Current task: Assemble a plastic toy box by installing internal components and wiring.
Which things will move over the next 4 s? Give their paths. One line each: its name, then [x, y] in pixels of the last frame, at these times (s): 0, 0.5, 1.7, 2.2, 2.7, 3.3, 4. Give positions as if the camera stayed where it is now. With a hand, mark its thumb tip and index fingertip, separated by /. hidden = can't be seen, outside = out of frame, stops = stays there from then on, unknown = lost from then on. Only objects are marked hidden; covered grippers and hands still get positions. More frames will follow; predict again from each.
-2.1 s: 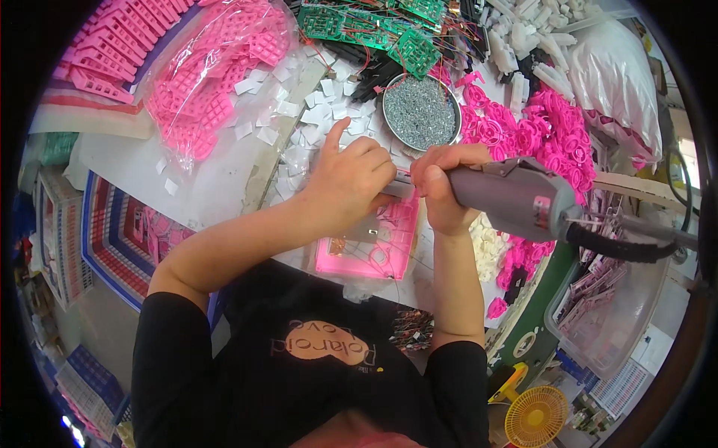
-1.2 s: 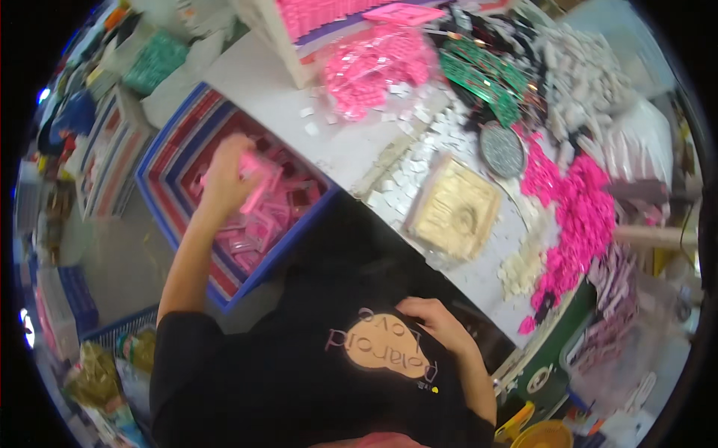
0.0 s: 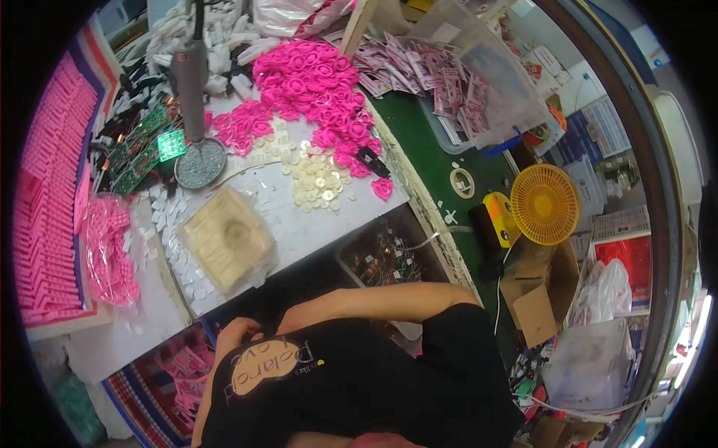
left hand: [263, 337]/[256, 330] [262, 337]/[256, 327] [265, 337]/[261, 331] [265, 342]/[263, 337] [267, 362]/[285, 343] [279, 346]/[282, 339] [86, 195]/[85, 196]
right hand: [293, 351]/[286, 347] [299, 338]/[297, 336] [294, 336]/[293, 331] [302, 329]/[313, 319] [301, 332]/[295, 329] [295, 315]/[290, 310] [315, 304]/[316, 297]

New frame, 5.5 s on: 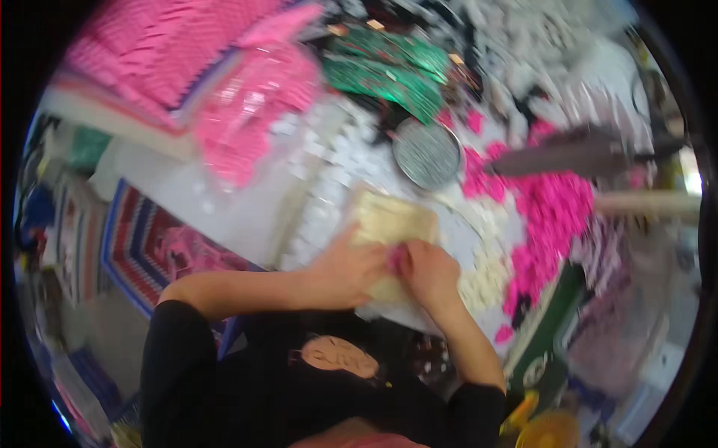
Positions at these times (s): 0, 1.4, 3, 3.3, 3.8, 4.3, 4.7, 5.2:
pink toy box front panel: hidden hidden [428, 244] [408, 211] [407, 224] [404, 235] [396, 238] [383, 240]
printed cartoon face card: hidden hidden [398, 295] [384, 225] [373, 225] [376, 242] [368, 245] [365, 252]
right hand: [404, 255]/[410, 252] [544, 281]/[545, 278] [433, 287]/[438, 267] [386, 288]/[382, 253] [397, 267]/[414, 226] [400, 275]/[414, 234] [382, 286]/[404, 241] [384, 292]/[400, 231]

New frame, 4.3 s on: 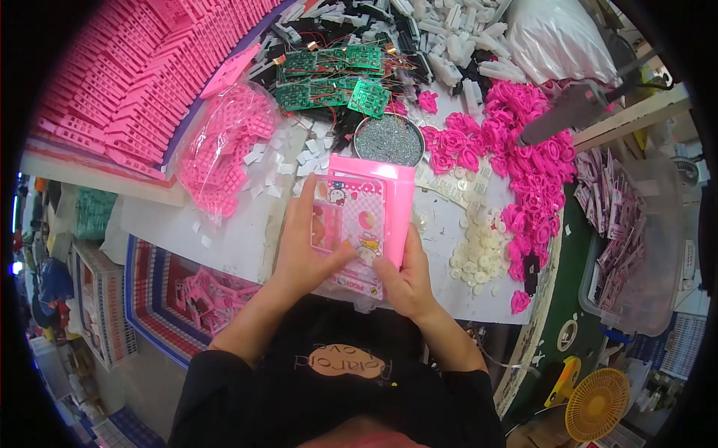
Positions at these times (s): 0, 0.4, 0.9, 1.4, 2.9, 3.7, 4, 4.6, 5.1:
pink toy box front panel: [370, 218] [364, 224] [355, 230] [347, 225] [364, 239] stops
left hand: [349, 250]/[310, 179] [344, 253]/[305, 182] [326, 231]/[299, 188] [299, 201]/[309, 193] [317, 284]/[343, 253] [357, 292]/[369, 260] stops
right hand: [375, 257]/[383, 217] [361, 272]/[376, 225] [367, 278]/[372, 219] [373, 278]/[373, 232] [395, 252]/[392, 214] [464, 219]/[467, 218] [457, 223]/[459, 217] [390, 250]/[390, 246] [393, 249]/[394, 243]

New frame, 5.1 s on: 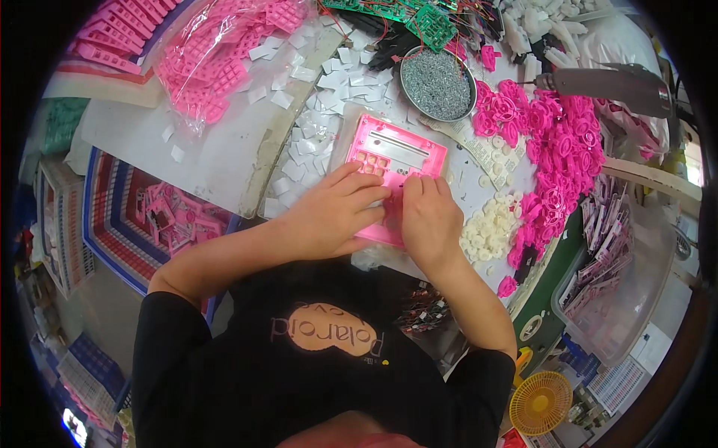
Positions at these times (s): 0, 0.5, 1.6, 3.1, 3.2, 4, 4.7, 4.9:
grey electric screwdriver: [608, 87] [629, 185] [586, 270] [587, 225] [587, 219] [634, 180] stops
pink button keypad: hidden hidden hidden hidden hidden [347, 222] [364, 176] [365, 174]
left hand: [360, 243]/[381, 214] [423, 100]/[422, 96] [402, 216]/[411, 211] [295, 39]/[297, 25] [285, 27]/[287, 14] [334, 218]/[337, 203] [298, 202]/[306, 185] [292, 190]/[298, 173]
right hand: [407, 202]/[411, 195] [626, 177]/[640, 170] [530, 271]/[544, 228] [545, 206]/[552, 173] [541, 199]/[549, 168] [363, 229]/[370, 210] [376, 166]/[379, 146] [367, 206]/[377, 158]

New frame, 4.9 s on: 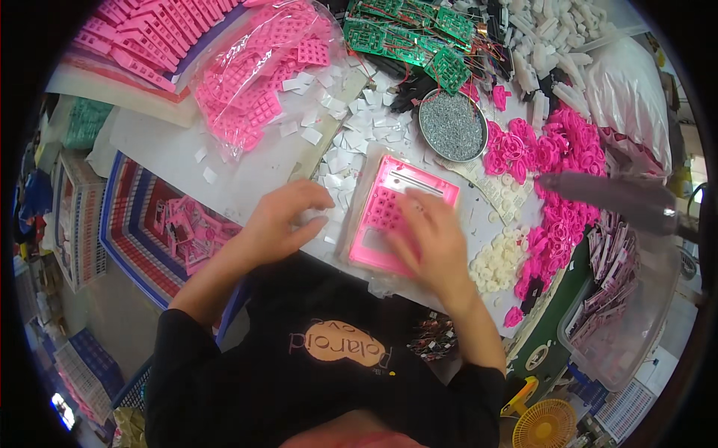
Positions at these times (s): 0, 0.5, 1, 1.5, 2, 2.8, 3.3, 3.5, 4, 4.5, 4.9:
green and brown circuit board with wires: [448, 69] [448, 68] [505, 92] [411, 204] [366, 184] [367, 183] [361, 187] [383, 211] [368, 258] [384, 284] [407, 225]
left hand: [320, 218]/[327, 204] [430, 62]/[416, 55] [481, 100]/[482, 92] [396, 208]/[408, 180] [360, 184]/[377, 159] [342, 176]/[375, 165] [342, 181]/[370, 158] [369, 212]/[393, 183] [369, 265]/[382, 259] [377, 293]/[391, 285] [364, 293]/[380, 264]
right hand: [388, 238]/[399, 195] [356, 275]/[378, 210] [477, 214]/[469, 170] [443, 198]/[426, 180] [445, 201]/[436, 189] [446, 210]/[432, 202] [452, 262]/[441, 252] [436, 204]/[427, 196] [449, 304]/[447, 298] [405, 311]/[411, 279] [418, 218]/[416, 202]

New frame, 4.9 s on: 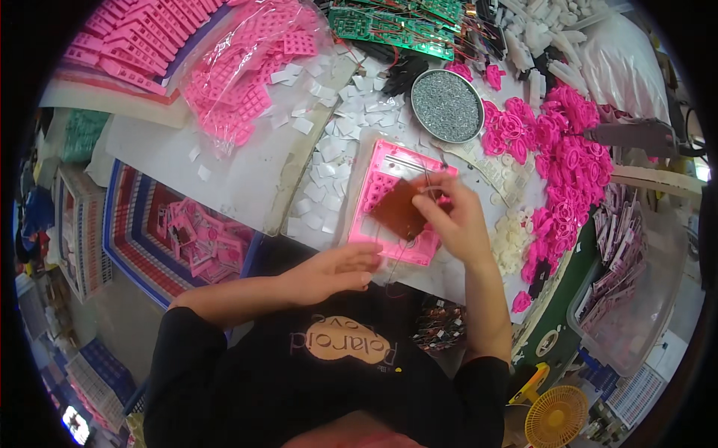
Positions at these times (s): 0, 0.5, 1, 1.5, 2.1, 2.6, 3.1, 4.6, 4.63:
grey electric screwdriver: [634, 136] [634, 136] [634, 136] [634, 136] [634, 136] [634, 136] [634, 136] [484, 203] [485, 203]
green and brown circuit board with wires: [403, 209] [389, 198] stops
left hand: [364, 282]/[380, 253] [343, 257]/[353, 226] [370, 254]/[381, 213] [388, 207]/[396, 185] [448, 111]/[444, 107] [431, 145]/[417, 143] [379, 221]/[378, 215] [379, 232]/[385, 222] [379, 232]/[385, 222]
right hand: [415, 202]/[412, 186] [396, 183]/[397, 164] [404, 216]/[414, 180] [384, 239]/[391, 205] [382, 238]/[389, 205] [389, 241]/[393, 204] [623, 159]/[638, 148] [417, 188]/[435, 173] [414, 189]/[432, 173]

